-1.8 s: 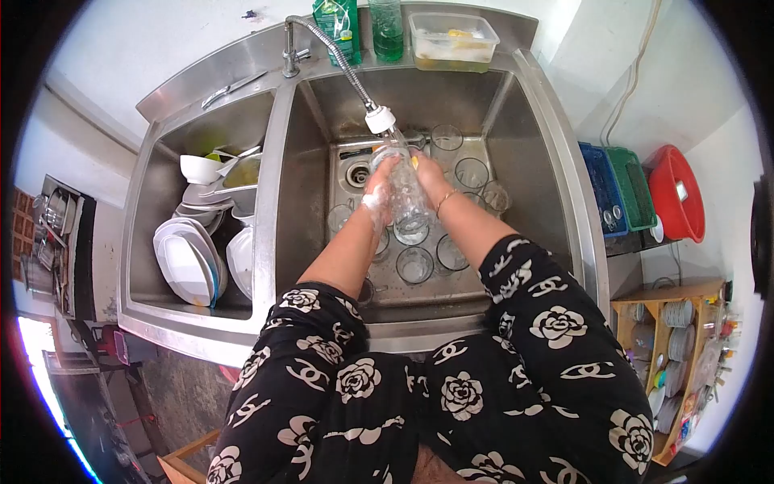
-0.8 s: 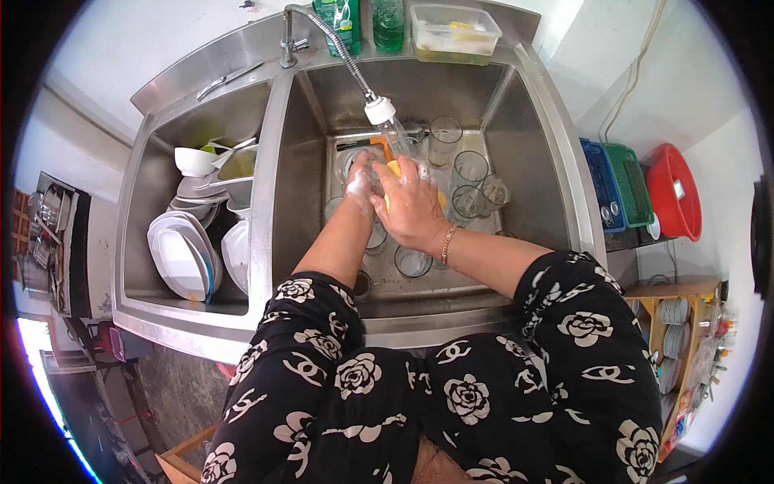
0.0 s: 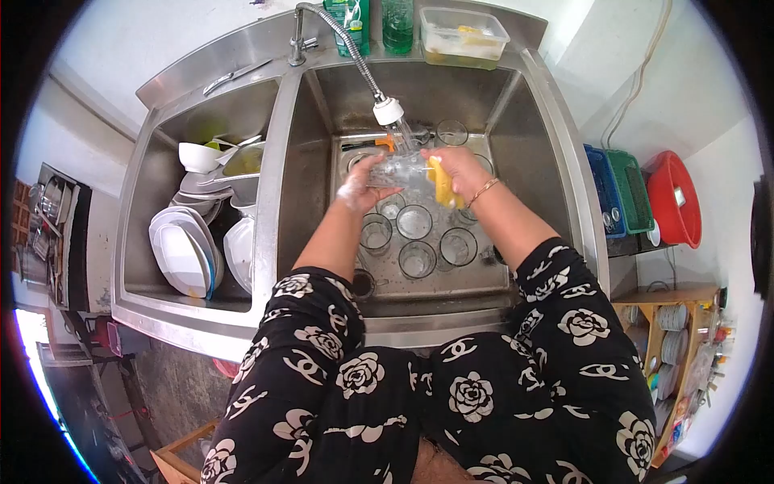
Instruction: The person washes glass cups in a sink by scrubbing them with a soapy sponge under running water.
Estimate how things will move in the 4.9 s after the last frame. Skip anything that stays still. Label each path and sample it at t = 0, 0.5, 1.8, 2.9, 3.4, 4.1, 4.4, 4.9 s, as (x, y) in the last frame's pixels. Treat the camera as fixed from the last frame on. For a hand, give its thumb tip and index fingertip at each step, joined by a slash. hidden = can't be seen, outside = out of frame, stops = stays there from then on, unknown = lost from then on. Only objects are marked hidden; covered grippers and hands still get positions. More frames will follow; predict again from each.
yellow sponge: (440, 181) (401, 190) (468, 168) (450, 190) (471, 254) (485, 241) (488, 239) (496, 242)
tall clear drinking glass: (399, 173) (409, 169) (417, 170) (388, 145) (408, 143) (420, 174) (423, 180) (423, 184)
tall clear drinking glass: (457, 247) (457, 247) (457, 247) (457, 247) (457, 247) (455, 240) (456, 237) (460, 266)
left hand: (380, 153)/(388, 155) (394, 148)/(403, 149) (406, 151)/(415, 162) (409, 140)/(371, 146) (430, 148)/(395, 141) (426, 194)/(402, 159) (426, 204)/(410, 160) (424, 189)/(398, 168)
right hand: (422, 151)/(425, 156) (398, 197)/(393, 186) (442, 165)/(437, 161) (435, 156)/(434, 173) (451, 255)/(459, 234) (453, 263)/(454, 261) (457, 263)/(457, 258) (478, 251)/(475, 246)

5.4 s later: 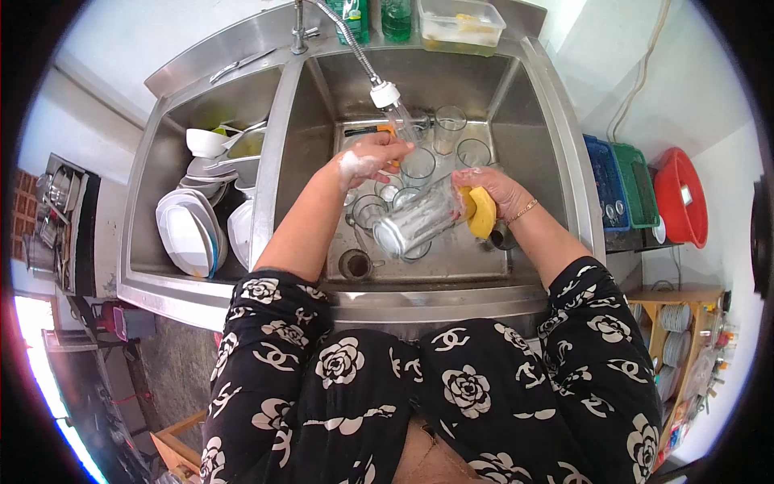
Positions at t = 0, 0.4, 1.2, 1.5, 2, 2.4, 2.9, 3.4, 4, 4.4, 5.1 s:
yellow sponge: (480, 211) (460, 192) (327, 156) (319, 150) (335, 163) (360, 168) (375, 191) (476, 245) (474, 202) (471, 173) (479, 168)
tall clear drinking glass: (420, 219) (403, 172) (323, 150) (329, 148) (338, 156) (353, 156) (380, 178) (474, 240) (436, 235) (441, 241) (441, 241)
tall clear drinking glass: (415, 248) (415, 248) (415, 248) (415, 248) (415, 248) (415, 248) (415, 248) (414, 243) (403, 248) (402, 242) (400, 238)
tall clear drinking glass: (468, 190) (468, 190) (468, 190) (468, 190) (468, 190) (468, 190) (468, 190) (468, 190) (468, 190) (468, 190) (462, 205)
left hand: (411, 144)/(406, 150) (380, 137)/(384, 145) (301, 124)/(313, 126) (310, 120)/(319, 122) (316, 124)/(327, 126) (325, 135)/(331, 136) (363, 141)/(374, 146) (419, 253)/(417, 233) (401, 267)/(403, 253) (409, 252)/(404, 239) (419, 211)/(414, 198)
right hand: (455, 173)/(456, 186) (448, 147)/(444, 159) (355, 165)/(348, 144) (322, 152)/(312, 130) (342, 165)/(343, 150) (363, 179)/(374, 157) (382, 213)/(373, 184) (491, 261)/(493, 245) (442, 261)/(442, 252) (468, 194)/(476, 176) (463, 201)/(466, 195)

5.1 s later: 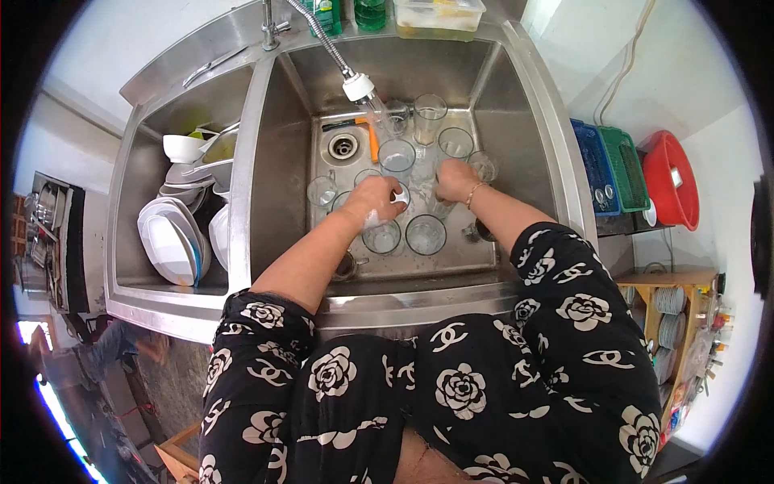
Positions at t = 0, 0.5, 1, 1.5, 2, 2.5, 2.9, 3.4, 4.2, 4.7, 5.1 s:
yellow sponge: (460, 159) (467, 155) (412, 149) (348, 167) (360, 162) (362, 180) (373, 190) (454, 120) (413, 117) (398, 139) (402, 125)
tall clear drinking glass: (445, 197) (422, 160) (385, 145) (360, 153) (372, 160) (377, 176) (382, 176) (415, 188) (408, 176) (432, 205) (431, 195)
left hand: (400, 206)/(394, 193) (390, 133)/(395, 138) (360, 114)/(348, 120) (350, 124)/(362, 127) (362, 127)/(372, 135) (357, 137)/(361, 144) (361, 144)/(368, 147) (410, 140)/(435, 164) (404, 142)/(431, 162) (441, 175)/(440, 162) (447, 166)/(440, 157)
right hand: (446, 193)/(449, 186) (458, 138)/(451, 138) (418, 125)/(404, 128) (337, 197)/(331, 153) (351, 193)/(347, 161) (382, 199)/(366, 184) (384, 201)/(375, 182) (436, 115)/(449, 126) (413, 114)/(418, 108) (397, 146)/(410, 128) (408, 131)/(408, 110)

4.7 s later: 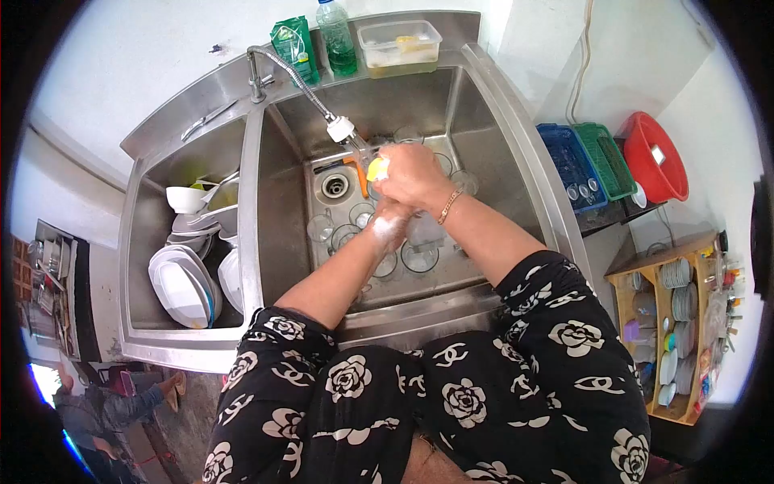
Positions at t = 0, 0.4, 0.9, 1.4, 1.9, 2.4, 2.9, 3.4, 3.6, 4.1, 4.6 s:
yellow sponge: (379, 169) (380, 156) (433, 187) (498, 174) (456, 153) (427, 131) (393, 24) (392, 42) (396, 44) (424, 11) (425, 169)
tall clear drinking glass: (417, 223) (413, 213) (403, 177) (434, 177) (434, 200) (424, 215) (425, 220) stops
left hand: (421, 195)/(420, 185) (424, 185)/(418, 180) (427, 162)/(394, 151) (456, 189)/(418, 162) (443, 220)/(427, 181) (429, 234)/(423, 199) (438, 230)/(422, 200) (437, 214)/(422, 189) (438, 212)/(424, 189) (434, 195)/(418, 178) (423, 187)/(410, 178)
right hand: (379, 175)/(387, 158) (386, 161)/(384, 143) (426, 162)/(405, 170) (498, 163)/(489, 169) (458, 142)/(453, 135) (416, 126)/(423, 126) (392, 16)/(397, 12) (390, 34)/(395, 30) (392, 37)/(396, 33) outside (430, 168)/(432, 166)

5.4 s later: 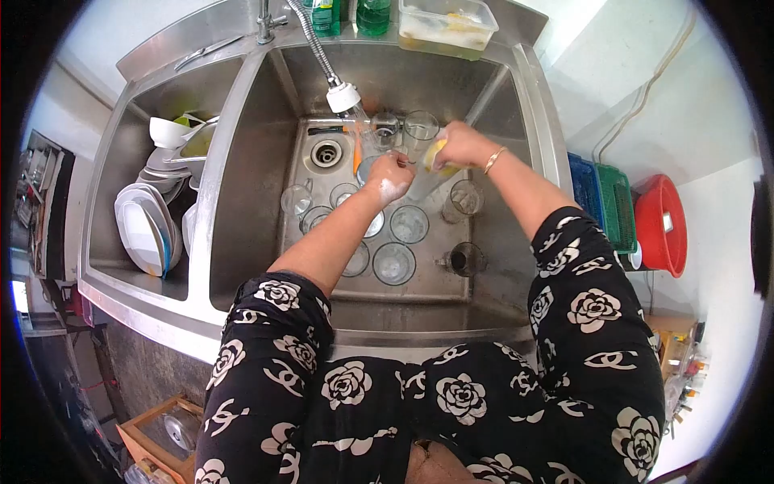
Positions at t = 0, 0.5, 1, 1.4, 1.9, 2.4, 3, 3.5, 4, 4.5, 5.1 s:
yellow sponge: (437, 156) (483, 210) (479, 264) (464, 251) (383, 205) (350, 190) (355, 191) (365, 199) (376, 209) (390, 220) (419, 217)
tall clear drinking glass: (428, 179) (427, 205) (423, 252) (414, 210) (369, 179) (364, 184) (375, 201) (373, 197) (376, 207) (369, 206) (402, 194)
left hand: (412, 166)/(403, 161) (416, 205)/(402, 185) (401, 269)/(401, 232) (399, 174)/(388, 173) (337, 137)/(358, 136) (350, 136)/(361, 141) (369, 152)/(375, 157) (363, 147)/(367, 151) (359, 147)/(369, 153) (382, 187)/(386, 193) (409, 180)/(425, 193)
right hand: (440, 166)/(439, 152) (471, 198)/(459, 189) (476, 238)/(460, 239) (474, 225)/(449, 218) (375, 227)/(373, 189) (340, 202)/(334, 175) (352, 193)/(352, 170) (348, 194)/(341, 173) (369, 240)/(356, 213) (399, 245)/(388, 220) (411, 228)/(430, 201)

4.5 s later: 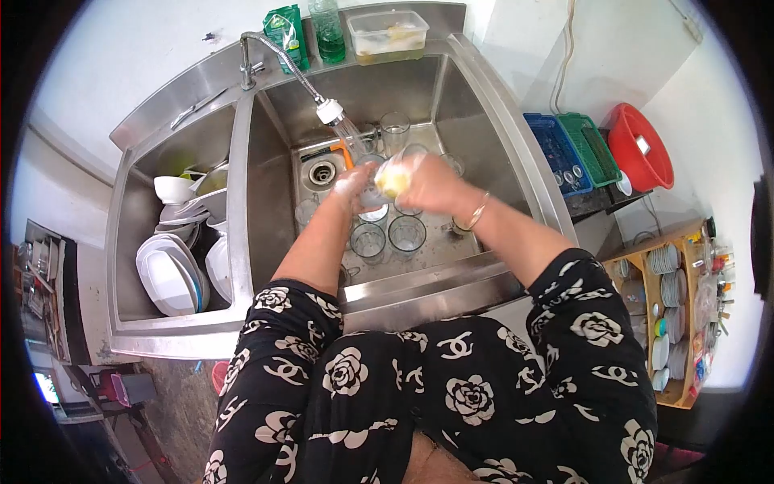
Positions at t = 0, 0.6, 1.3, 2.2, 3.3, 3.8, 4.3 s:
yellow sponge: (392, 180) (412, 167) (417, 134) (428, 181) (449, 194) (431, 231) (426, 131)
tall clear drinking glass: (373, 184) (397, 166) (417, 178) (395, 146) (460, 222) (446, 250) (443, 229)
left hand: (378, 165)/(382, 172) (397, 154)/(413, 164) (411, 161)/(426, 172) (414, 148)/(387, 131) (443, 240)/(436, 207) (427, 228)/(426, 217) (421, 225)/(419, 208)
right hand: (404, 197)/(391, 180) (409, 178)/(416, 154) (408, 136)/(401, 123) (428, 158)/(416, 165) (461, 209)/(464, 200) (446, 234)/(445, 230) (416, 125)/(418, 116)

